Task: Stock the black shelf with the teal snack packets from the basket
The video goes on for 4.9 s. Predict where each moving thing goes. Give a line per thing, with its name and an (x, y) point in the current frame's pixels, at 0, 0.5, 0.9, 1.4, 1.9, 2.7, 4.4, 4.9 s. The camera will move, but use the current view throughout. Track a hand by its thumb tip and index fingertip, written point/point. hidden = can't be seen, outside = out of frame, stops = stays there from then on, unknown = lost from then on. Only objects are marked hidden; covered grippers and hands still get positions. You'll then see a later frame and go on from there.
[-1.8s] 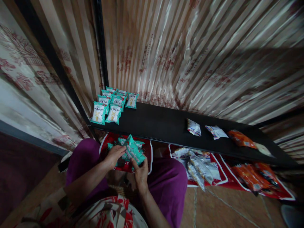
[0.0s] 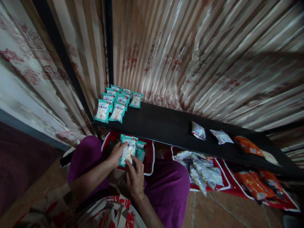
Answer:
teal snack packet: (128, 152) (127, 152) (128, 153) (136, 144) (137, 134) (140, 120) (137, 102) (137, 103)
left hand: (129, 142)/(127, 143) (127, 140)/(126, 142) (128, 141)/(128, 143) (133, 151)/(130, 143) (133, 143)/(131, 135) (133, 127)/(133, 123) (134, 118)/(135, 110) (134, 117)/(135, 109)
right hand: (131, 170)/(126, 161) (133, 157)/(134, 152) (132, 154)/(130, 152) (138, 149)/(136, 146) (140, 138)/(138, 136) (140, 123)/(140, 123) unknown

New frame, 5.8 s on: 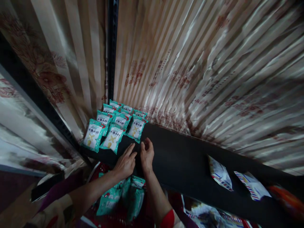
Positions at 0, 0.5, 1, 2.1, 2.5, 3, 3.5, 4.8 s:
teal snack packet: (135, 199) (135, 199) (133, 194) (127, 184) (123, 191) (118, 201) (119, 196) (115, 193)
left hand: (133, 159)/(138, 154) (130, 198)/(137, 200) (133, 191)/(132, 176) (122, 186)/(117, 179) (118, 196)/(117, 180) (117, 212)/(119, 186) (115, 210)/(112, 190) (112, 204)/(110, 204)
right hand: (143, 142)/(146, 138) (151, 193)/(148, 188) (145, 186)/(143, 179) (127, 211)/(122, 204) (136, 214)/(141, 202) outside/(126, 219) outside/(126, 219) outside/(122, 217)

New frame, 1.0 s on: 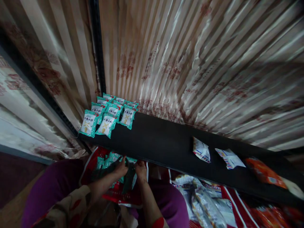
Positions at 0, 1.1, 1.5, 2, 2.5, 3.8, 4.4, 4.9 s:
teal snack packet: (131, 175) (124, 167) (119, 173) (114, 180) (115, 176) (111, 174) (111, 173) (114, 174)
left hand: (127, 168)/(127, 158) (117, 163)/(113, 158) (113, 168)/(112, 158) (109, 175)/(113, 160) (108, 174)/(107, 164) (106, 169)/(105, 172) (105, 166)/(105, 166) (107, 168)/(102, 167)
right hand: (137, 163)/(136, 159) (120, 179)/(117, 175) (126, 179)/(132, 173) (118, 188)/(118, 181) (116, 187)/(118, 182) (110, 192)/(114, 180) (111, 189)/(114, 180) (113, 191)/(118, 178)

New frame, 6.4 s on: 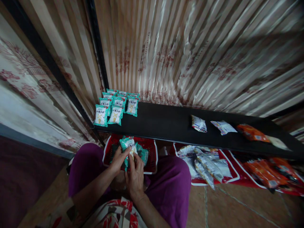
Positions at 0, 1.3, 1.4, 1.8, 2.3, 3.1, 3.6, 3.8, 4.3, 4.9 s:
teal snack packet: (129, 150) (134, 151) (134, 152) (134, 153) (138, 147) (137, 135) (134, 123) (134, 119) (133, 113) (132, 112)
left hand: (131, 147)/(130, 146) (135, 146)/(134, 144) (135, 147)/(133, 145) (133, 153)/(130, 150) (136, 153)/(132, 146) (135, 140)/(131, 136) (129, 129)/(127, 126) (128, 128)/(128, 123) (129, 127)/(130, 119) (129, 125)/(130, 118)

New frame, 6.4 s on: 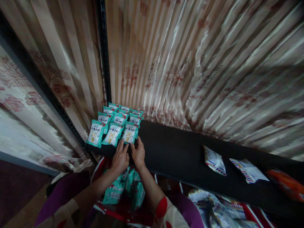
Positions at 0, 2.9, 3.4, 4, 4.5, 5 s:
teal snack packet: (138, 194) hidden (130, 192) (133, 193) (137, 192) (135, 184)

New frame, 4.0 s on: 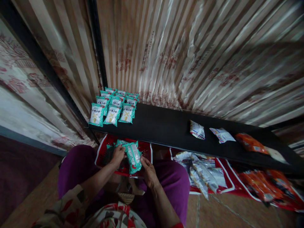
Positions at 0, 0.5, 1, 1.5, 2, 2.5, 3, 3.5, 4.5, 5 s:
teal snack packet: (133, 157) (137, 156) (135, 150) (135, 151) (132, 157) (127, 160) (125, 162) (120, 158) (130, 152) (130, 152)
left hand: (126, 147)/(124, 150) (126, 157)/(124, 157) (126, 159)/(122, 160) (130, 165)/(131, 163) (119, 150)/(121, 151) unknown
right hand: (141, 159)/(140, 158) (149, 153)/(148, 152) (148, 154)/(146, 153) (141, 154)/(137, 152) (139, 154)/(135, 151) (134, 157)/(132, 152) (131, 159)/(131, 155) (124, 161)/(123, 157) (134, 154)/(133, 151) (133, 154)/(133, 151)

